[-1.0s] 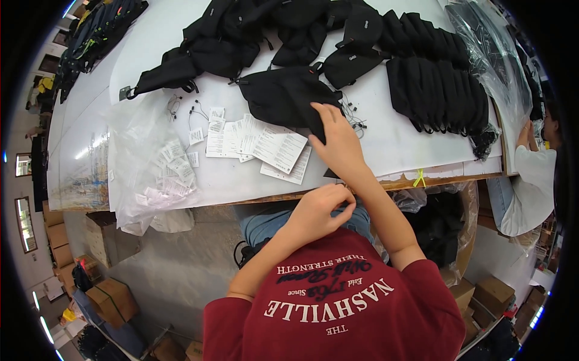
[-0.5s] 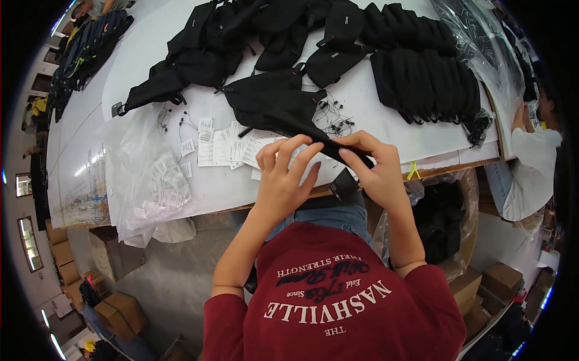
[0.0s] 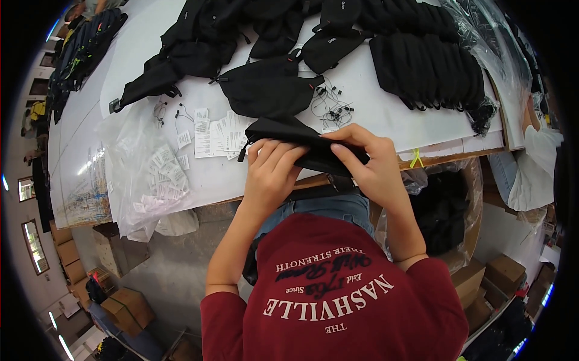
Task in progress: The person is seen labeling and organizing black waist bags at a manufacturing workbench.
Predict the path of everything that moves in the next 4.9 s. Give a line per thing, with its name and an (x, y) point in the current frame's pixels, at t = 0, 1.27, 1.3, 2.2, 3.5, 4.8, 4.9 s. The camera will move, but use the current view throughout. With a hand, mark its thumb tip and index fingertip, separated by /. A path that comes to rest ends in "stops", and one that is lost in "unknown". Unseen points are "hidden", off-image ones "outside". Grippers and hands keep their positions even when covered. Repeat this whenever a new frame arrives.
black zippered pouch: (303, 147) (287, 192) (287, 193) (281, 213) (301, 207) (294, 197) (294, 197)
black hang tag: (342, 182) (323, 222) (324, 222) (347, 208) (344, 102) hidden hidden
left hand: (295, 164)/(302, 151) (278, 222)/(272, 209) (278, 224)/(273, 211) (268, 227)/(269, 211) (293, 230)/(301, 217) (208, 127)/(196, 123) (208, 128)/(196, 125)
right hand: (336, 146)/(329, 137) (316, 206)/(308, 185) (316, 206)/(309, 185) (346, 201)/(338, 168) (345, 104)/(341, 114) (324, 209)/(332, 198) (326, 209)/(332, 199)

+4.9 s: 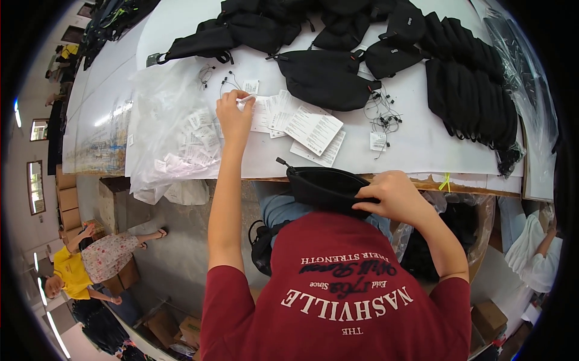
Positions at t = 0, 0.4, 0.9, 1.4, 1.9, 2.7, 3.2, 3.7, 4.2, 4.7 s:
black zippered pouch: (329, 190) (330, 158) (294, 147) (291, 148) (312, 164) (283, 136) (301, 130) (318, 151) (338, 152) (530, 117)
left hand: (253, 101)/(241, 95) (319, 152)/(317, 140) (302, 153)/(304, 138) (294, 150)/(292, 135) (315, 171)/(318, 148) (264, 125)/(286, 123) (279, 139)/(302, 125) (275, 148)/(267, 128) (289, 139)/(283, 121) (277, 131)/(281, 122)
right hand: (358, 208)/(365, 199) (360, 184)/(365, 175) (331, 178)/(335, 165) (352, 153)/(345, 141) (328, 133)/(319, 119) (329, 186)/(331, 182) (336, 173)/(311, 147) (357, 169)/(357, 129) (374, 150)/(371, 133) (528, 138)/(537, 142)

